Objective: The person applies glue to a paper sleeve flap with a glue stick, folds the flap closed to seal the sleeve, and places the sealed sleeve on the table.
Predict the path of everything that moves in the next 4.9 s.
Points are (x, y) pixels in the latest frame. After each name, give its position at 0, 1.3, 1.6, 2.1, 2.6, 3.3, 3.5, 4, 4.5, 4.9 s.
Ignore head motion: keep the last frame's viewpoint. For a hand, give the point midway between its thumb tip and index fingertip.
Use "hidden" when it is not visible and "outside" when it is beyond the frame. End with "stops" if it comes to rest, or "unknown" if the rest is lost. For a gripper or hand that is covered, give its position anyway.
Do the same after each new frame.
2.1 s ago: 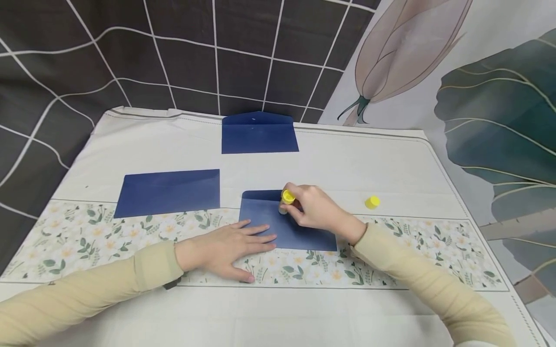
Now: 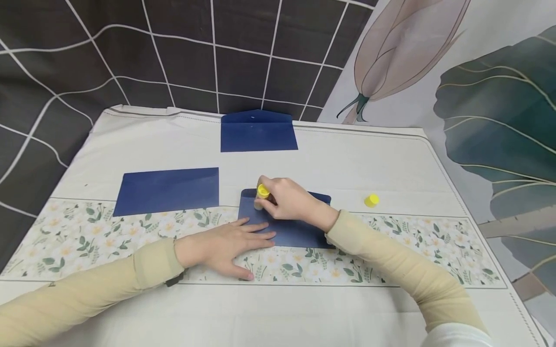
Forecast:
yellow glue stick: (261, 196) (318, 202) (326, 202) (343, 201) (336, 201) (314, 202) (307, 203) (289, 203) (272, 200) (261, 196)
right hand: (261, 198) (317, 202) (328, 202) (343, 203) (335, 204) (312, 206) (306, 206) (287, 207) (271, 204) (260, 199)

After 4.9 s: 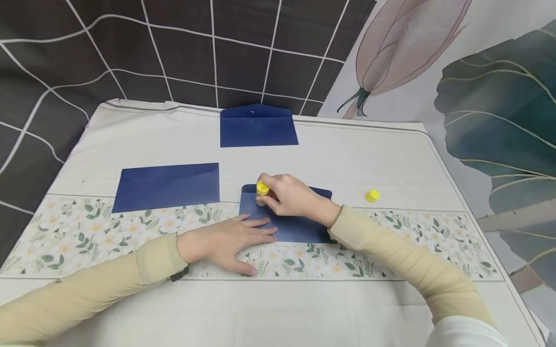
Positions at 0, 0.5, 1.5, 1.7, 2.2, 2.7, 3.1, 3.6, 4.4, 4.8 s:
yellow glue stick: (262, 192) (252, 191) (254, 191) (259, 190) (276, 184) (297, 171) (306, 166) (312, 164) (309, 167) (309, 170)
right hand: (261, 196) (250, 194) (254, 192) (260, 190) (280, 183) (303, 169) (313, 163) (320, 163) (318, 165) (317, 168)

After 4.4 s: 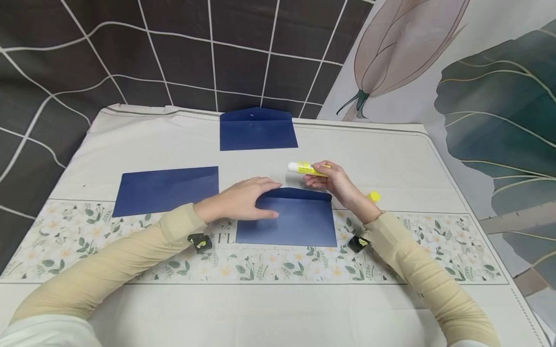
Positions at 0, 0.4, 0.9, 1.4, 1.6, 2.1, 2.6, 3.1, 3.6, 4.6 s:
yellow glue stick: (308, 170) (308, 172) (304, 181) (301, 188) (300, 190) (300, 194) (299, 194) (300, 194) (307, 194) (315, 195)
left hand: (283, 199) (283, 205) (283, 218) (284, 226) (286, 229) unknown
right hand: (317, 167) (316, 170) (312, 178) (307, 186) (307, 188) (307, 192) (305, 192) (306, 193) (314, 193) (323, 194)

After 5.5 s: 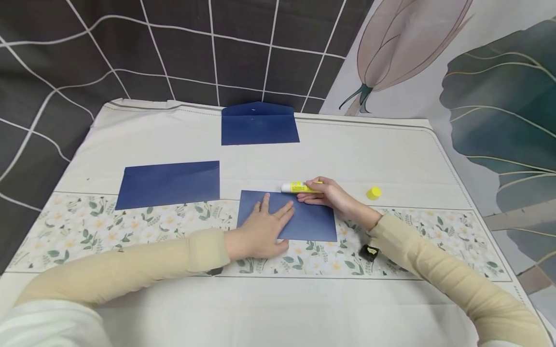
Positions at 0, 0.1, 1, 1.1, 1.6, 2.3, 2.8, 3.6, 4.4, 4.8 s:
yellow glue stick: (302, 187) (300, 187) (301, 189) (303, 189) (306, 189) (310, 188) (313, 186) (327, 176) (336, 183) (337, 185)
dark blue paper envelope: (287, 215) (287, 215) (287, 216) (287, 215) (286, 215) (286, 215) (285, 212) (259, 192) (178, 179) (175, 184)
left hand: (295, 225) (299, 226) (290, 224) (285, 223) (253, 216) (255, 206) (254, 203) (220, 174) (134, 163) (130, 171)
right hand: (309, 186) (307, 186) (308, 187) (309, 187) (314, 186) (319, 185) (323, 183) (341, 175) (348, 182) (348, 184)

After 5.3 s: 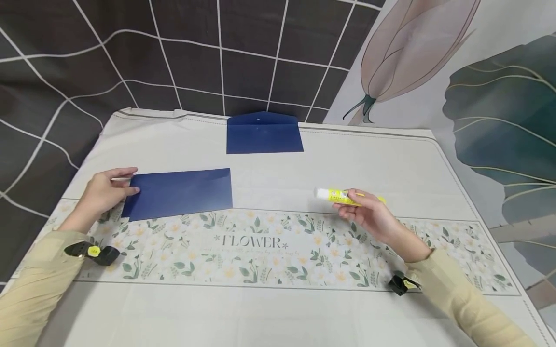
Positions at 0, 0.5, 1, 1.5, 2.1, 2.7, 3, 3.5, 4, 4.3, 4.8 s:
yellow glue stick: (341, 197) (341, 203) (346, 207) (346, 209) (342, 210) (343, 210) (342, 210) (340, 212) (342, 213) (345, 217) (349, 220)
dark blue paper envelope: (264, 136) (264, 136) (264, 136) (264, 136) (264, 136) (266, 137) (265, 138) (270, 138) (281, 145) (285, 167) (289, 209)
left hand: (139, 178) (184, 151) (220, 134) (236, 117) (235, 116) (235, 122) (236, 119) (238, 114) (244, 120) (248, 137) (254, 175)
right hand: (348, 196) (351, 203) (355, 208) (355, 211) (351, 211) (351, 211) (351, 211) (349, 213) (351, 213) (354, 215) (360, 218)

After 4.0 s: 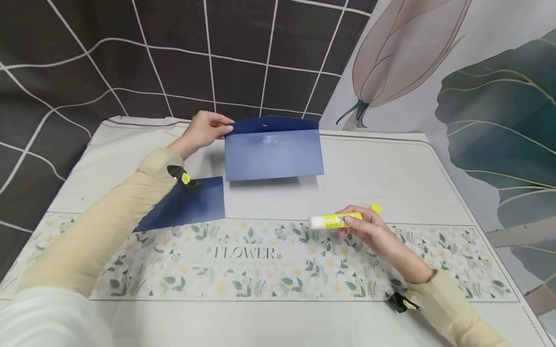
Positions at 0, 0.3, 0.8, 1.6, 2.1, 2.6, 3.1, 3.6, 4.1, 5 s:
yellow glue stick: (335, 221) (339, 225) (343, 228) (332, 237) (332, 235) (332, 227) (329, 221) (328, 223) (331, 224) (320, 225)
dark blue paper envelope: (273, 152) (277, 174) (282, 218) (284, 245) stops
left hand: (235, 126) (239, 144) (246, 182) (248, 211) (252, 210) (264, 246) (267, 276) (266, 278) unknown
right hand: (345, 221) (348, 223) (354, 226) (344, 234) (343, 233) (342, 225) (337, 220) (331, 223) (333, 223) (319, 228)

